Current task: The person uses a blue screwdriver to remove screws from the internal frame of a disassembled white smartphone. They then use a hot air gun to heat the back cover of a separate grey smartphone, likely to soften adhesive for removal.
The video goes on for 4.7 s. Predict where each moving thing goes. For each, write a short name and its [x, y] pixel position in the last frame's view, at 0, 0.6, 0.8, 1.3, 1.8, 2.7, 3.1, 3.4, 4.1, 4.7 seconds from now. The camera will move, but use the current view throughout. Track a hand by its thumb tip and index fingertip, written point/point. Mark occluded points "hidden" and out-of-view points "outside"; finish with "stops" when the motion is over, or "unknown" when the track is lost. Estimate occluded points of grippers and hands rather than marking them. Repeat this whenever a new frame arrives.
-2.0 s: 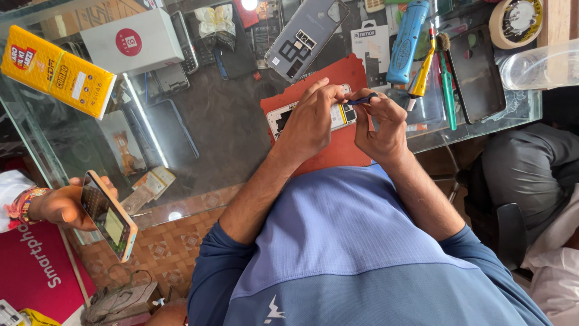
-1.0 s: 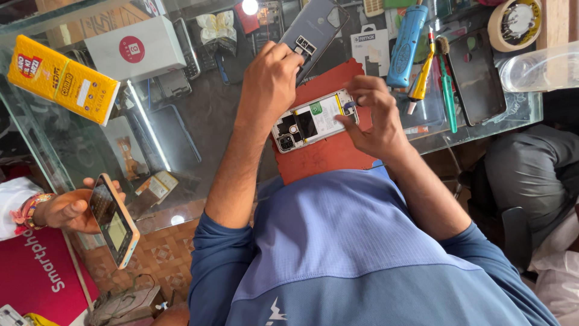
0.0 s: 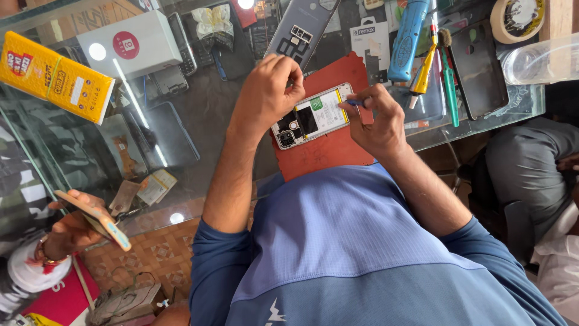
blue precision screwdriver: [356, 102] [356, 96] [363, 113] [357, 124] [375, 114] [372, 116] stops
left hand: [300, 78]/[293, 77] [304, 113]/[289, 107] [310, 123]/[294, 118] [327, 127]/[310, 118] [344, 120]/[353, 103] [346, 122]/[351, 102] [307, 65]/[309, 56] [304, 43]/[303, 37] [317, 43]/[314, 46] [337, 111]/[327, 94]
right hand: [343, 101]/[370, 96] [346, 98]/[370, 93] [347, 116]/[390, 108] [341, 127]/[378, 126] [371, 119]/[392, 116] [363, 126]/[390, 119] [357, 115]/[394, 107] [354, 121]/[391, 113] [362, 116]/[389, 104] [365, 116]/[388, 117]

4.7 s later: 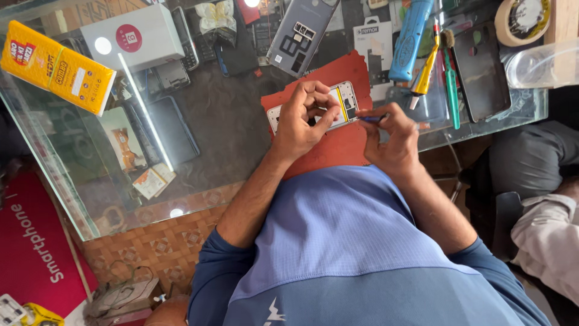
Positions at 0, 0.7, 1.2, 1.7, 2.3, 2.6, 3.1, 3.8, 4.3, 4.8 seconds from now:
blue precision screwdriver: [372, 119] [384, 131] [376, 128] [368, 86] [366, 87] [360, 88] [367, 87] [365, 80] [365, 95] [336, 132]
left hand: [336, 110]/[326, 93] [345, 127]/[322, 106] [343, 123]/[320, 103] [343, 97]/[335, 70] [348, 93]/[336, 65] [294, 55]/[292, 42] [300, 23]/[297, 24] [300, 33]/[292, 34] [304, 113]/[291, 102] [308, 133]/[284, 122]
right hand: [364, 116]/[387, 117] [362, 128]/[408, 133] [360, 129]/[397, 131] [364, 91]/[385, 86] [346, 87]/[383, 82] [340, 92]/[376, 86] [349, 86]/[383, 69] [362, 82]/[381, 72] [348, 102]/[388, 88] [322, 135]/[356, 135]

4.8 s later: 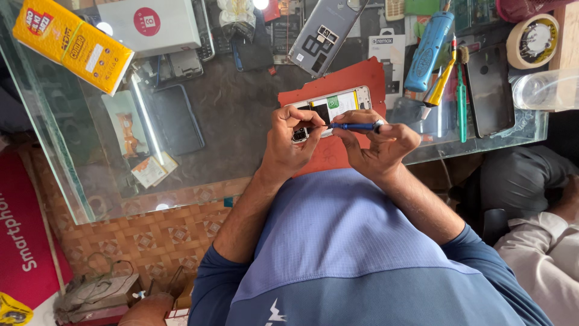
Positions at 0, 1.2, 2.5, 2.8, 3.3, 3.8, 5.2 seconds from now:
blue precision screwdriver: [355, 127] [300, 115] [300, 116] [299, 114] [305, 109] [333, 133] [285, 133]
left hand: [322, 127]/[301, 113] [282, 131]/[272, 110] [333, 39]/[328, 38] [329, 32]/[325, 37] [295, 63]/[285, 57] [301, 133]/[275, 121] [280, 139]/[267, 122]
right hand: [338, 129]/[377, 130] [303, 120]/[309, 111] [289, 124]/[302, 124] [292, 123]/[305, 119] [299, 116]/[304, 105] [317, 135]/[354, 130] [295, 138]/[284, 131]

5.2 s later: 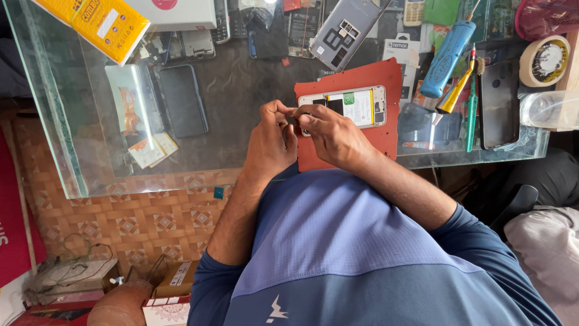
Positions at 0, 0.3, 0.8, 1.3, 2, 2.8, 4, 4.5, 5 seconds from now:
blue precision screwdriver: [300, 118] [306, 118] [309, 116] [309, 116] [308, 121] [313, 119] [341, 117] [447, 108] [417, 121]
left hand: [291, 125]/[281, 106] [290, 126]/[279, 106] [301, 126]/[282, 103] [301, 126]/[282, 102] [307, 140]/[301, 97] [313, 137]/[302, 98] [354, 50]/[353, 45] [360, 43]/[351, 44] [357, 125]/[349, 111]
right hand: [309, 125]/[302, 115] [305, 120]/[314, 113] [313, 120]/[319, 111] [313, 121]/[320, 108] [294, 128]/[312, 114] [294, 128]/[302, 114] [339, 125]/[342, 116] [425, 114]/[473, 105] [398, 126]/[451, 120]

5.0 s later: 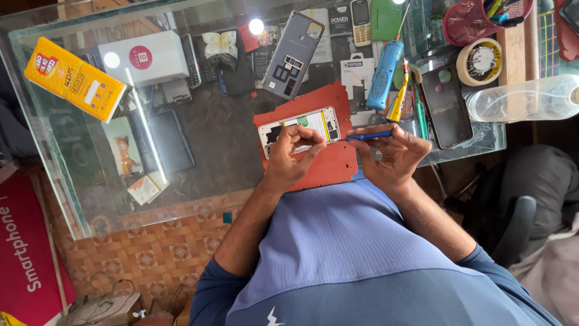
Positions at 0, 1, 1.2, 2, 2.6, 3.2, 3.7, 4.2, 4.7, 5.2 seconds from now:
blue precision screwdriver: [370, 136] [345, 152] [341, 149] [344, 126] [346, 126] [353, 121] [351, 122] [351, 120] [361, 127] [349, 123]
left hand: [321, 145]/[311, 134] [328, 149]/[305, 125] [329, 146]/[308, 125] [322, 131]/[325, 112] [290, 61]/[290, 56] [293, 52]/[286, 54] [305, 95]/[303, 93] [320, 123]/[310, 110] [330, 133]/[313, 117] [333, 129]/[317, 111]
right hand: [357, 141]/[396, 131] [335, 154]/[360, 151] [334, 152]/[352, 148] [346, 128]/[357, 122] [341, 126]/[353, 118] [337, 121]/[363, 114] [342, 121]/[361, 114] [345, 122]/[364, 114] [347, 132]/[383, 123] [346, 129]/[360, 119]

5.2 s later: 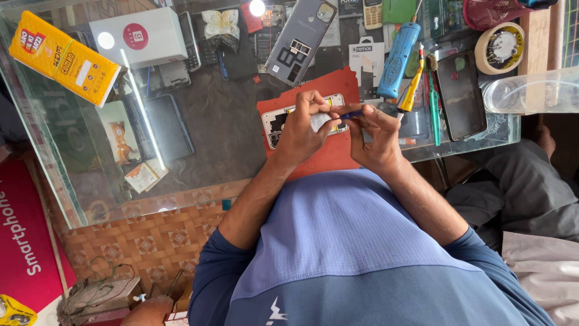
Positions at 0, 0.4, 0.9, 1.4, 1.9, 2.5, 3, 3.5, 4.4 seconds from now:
blue precision screwdriver: [353, 114] [354, 100] [349, 104] [346, 101] [351, 100] [349, 99] [347, 102] [353, 95] [357, 124]
left hand: [336, 119]/[319, 101] [329, 110]/[331, 93] [326, 111]/[331, 93] [293, 47]/[296, 34] [291, 42]/[294, 39] [299, 44]/[294, 33] [298, 74]/[291, 59] [316, 112]/[300, 89] [339, 129]/[328, 116]
right hand: [349, 120]/[365, 110] [353, 105]/[367, 95] [347, 105]/[363, 100] [345, 109]/[357, 98] [340, 106]/[367, 92] [350, 108]/[362, 95] [341, 100]/[355, 92] [348, 96]/[366, 82] [351, 127]/[374, 121]

